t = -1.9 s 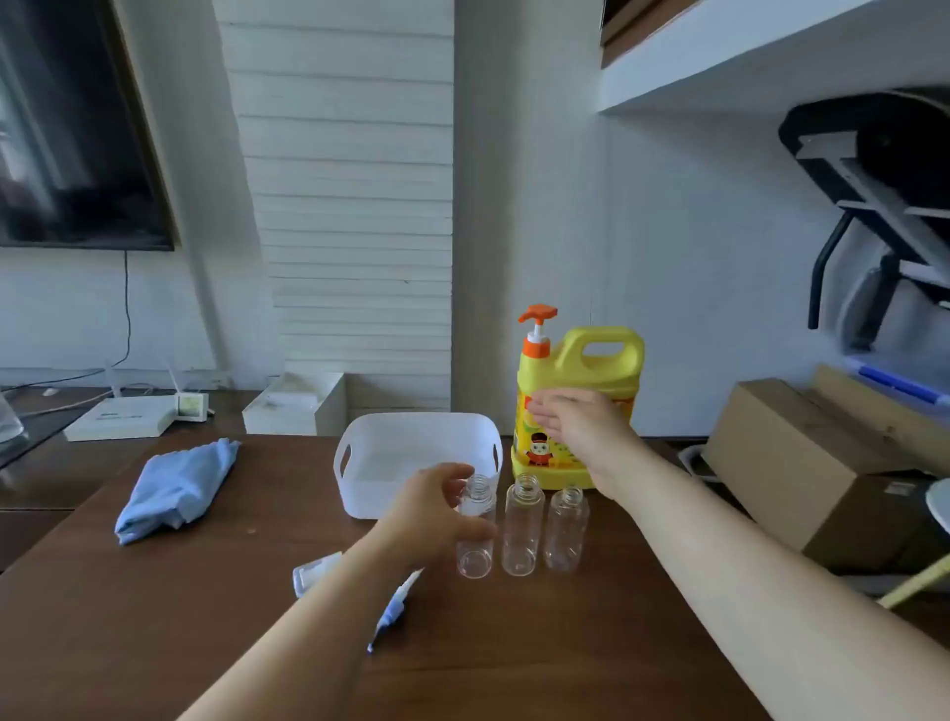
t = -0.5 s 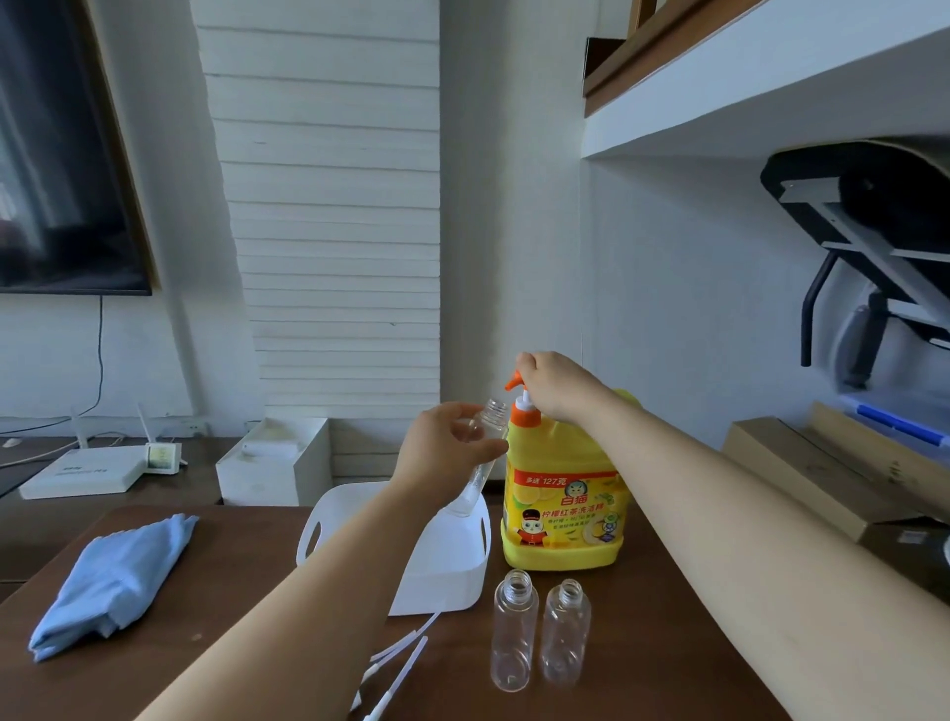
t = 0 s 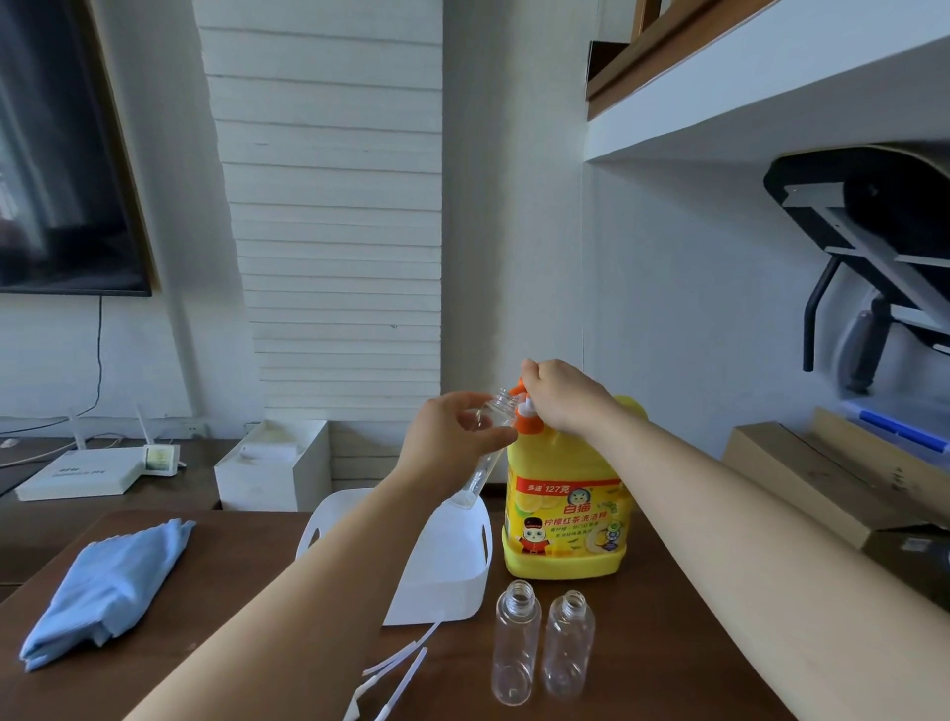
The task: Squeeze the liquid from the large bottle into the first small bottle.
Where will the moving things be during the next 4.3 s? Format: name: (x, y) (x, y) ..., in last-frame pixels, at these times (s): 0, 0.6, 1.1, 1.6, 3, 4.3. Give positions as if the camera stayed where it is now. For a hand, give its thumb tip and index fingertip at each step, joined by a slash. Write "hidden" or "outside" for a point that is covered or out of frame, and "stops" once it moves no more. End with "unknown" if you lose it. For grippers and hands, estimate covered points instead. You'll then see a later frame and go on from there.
left hand: (519, 430)/(493, 396) (518, 429)/(497, 422) (526, 419)/(499, 417) (522, 422)/(499, 420) (518, 422)/(490, 395) (517, 419)/(494, 397)

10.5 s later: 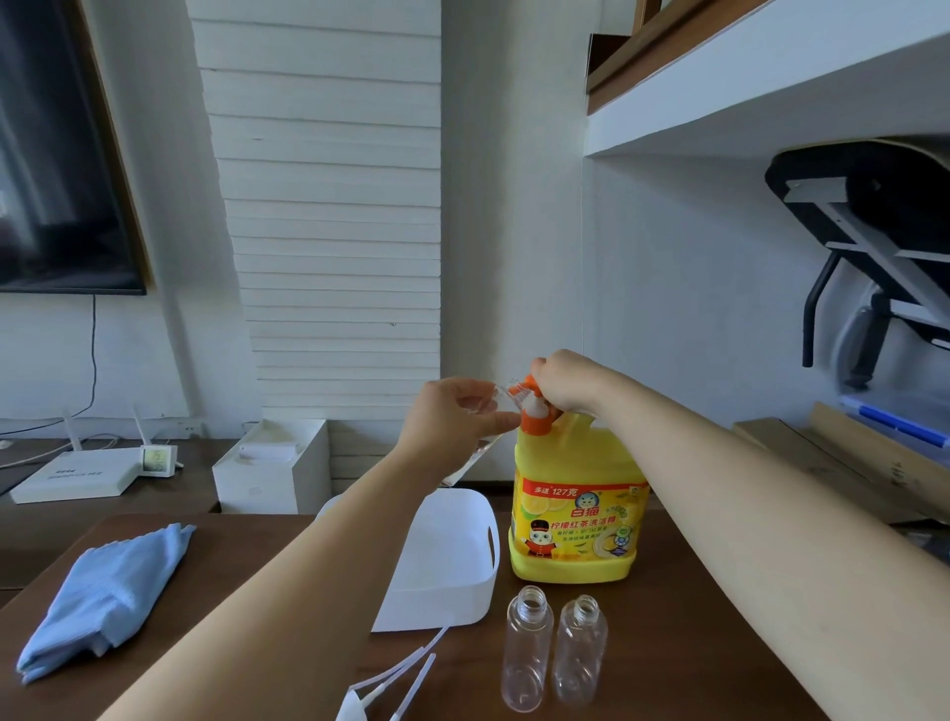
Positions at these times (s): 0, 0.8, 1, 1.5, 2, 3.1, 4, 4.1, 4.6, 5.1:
right hand: (534, 396)/(543, 379) (535, 390)/(541, 380) (531, 399)/(539, 381) (527, 402)/(536, 386) (525, 401)/(540, 382) (536, 379)/(542, 393) (534, 384)/(542, 392) (533, 382)/(541, 393) (538, 384)/(540, 403) (530, 387)/(535, 395)

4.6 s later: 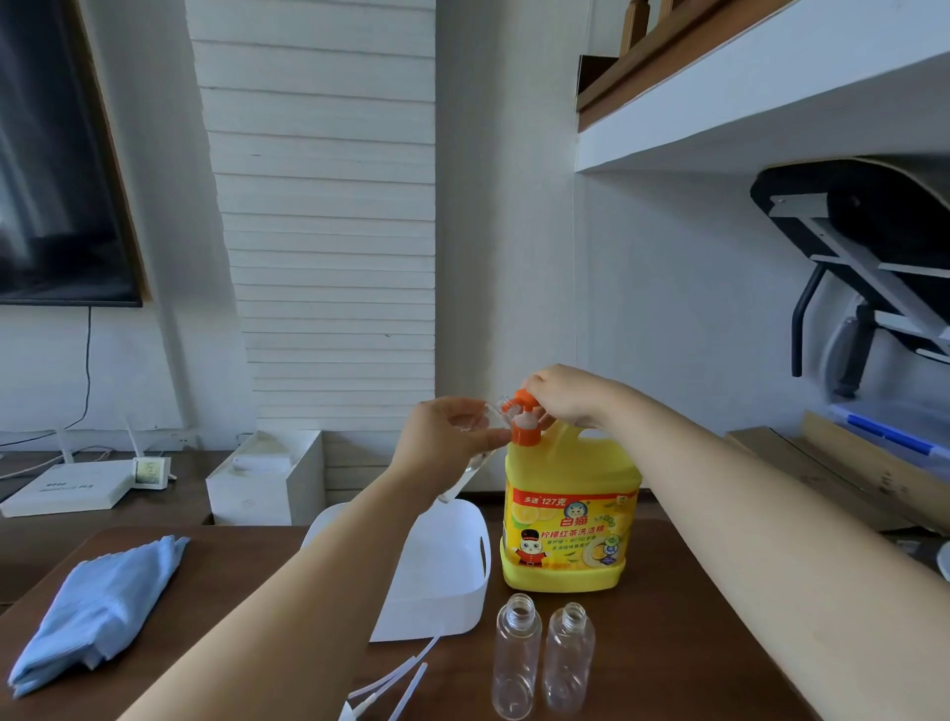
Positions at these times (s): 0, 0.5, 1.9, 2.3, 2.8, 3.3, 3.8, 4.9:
right hand: (527, 396)/(529, 414) (520, 398)/(525, 407) (522, 397)/(527, 398) (513, 412)/(525, 399) (526, 398)/(526, 400) (514, 412)/(526, 400) (521, 406)/(527, 400) (514, 411)/(526, 396)

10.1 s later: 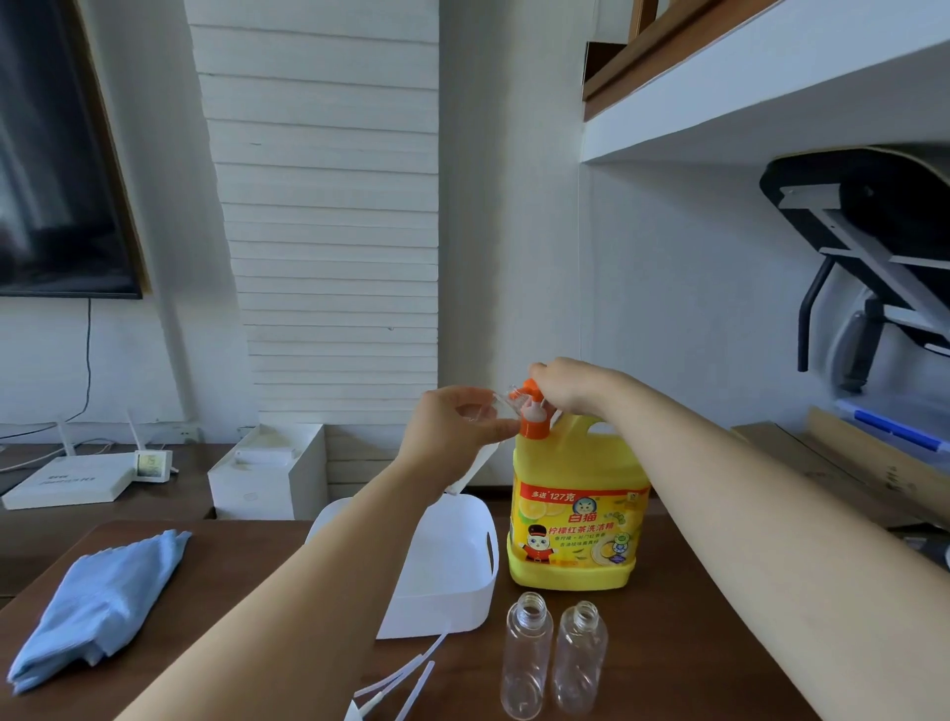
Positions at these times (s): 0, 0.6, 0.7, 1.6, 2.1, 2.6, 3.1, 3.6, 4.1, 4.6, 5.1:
right hand: (531, 393)/(534, 395) (521, 407)/(532, 393) (529, 399)/(533, 404) (532, 400)/(535, 394) (521, 410)/(531, 397) (525, 400)/(531, 390) (526, 401)/(533, 388) (520, 407)/(532, 390) (527, 402)/(532, 394) (523, 405)/(530, 392) (523, 409)/(532, 387)

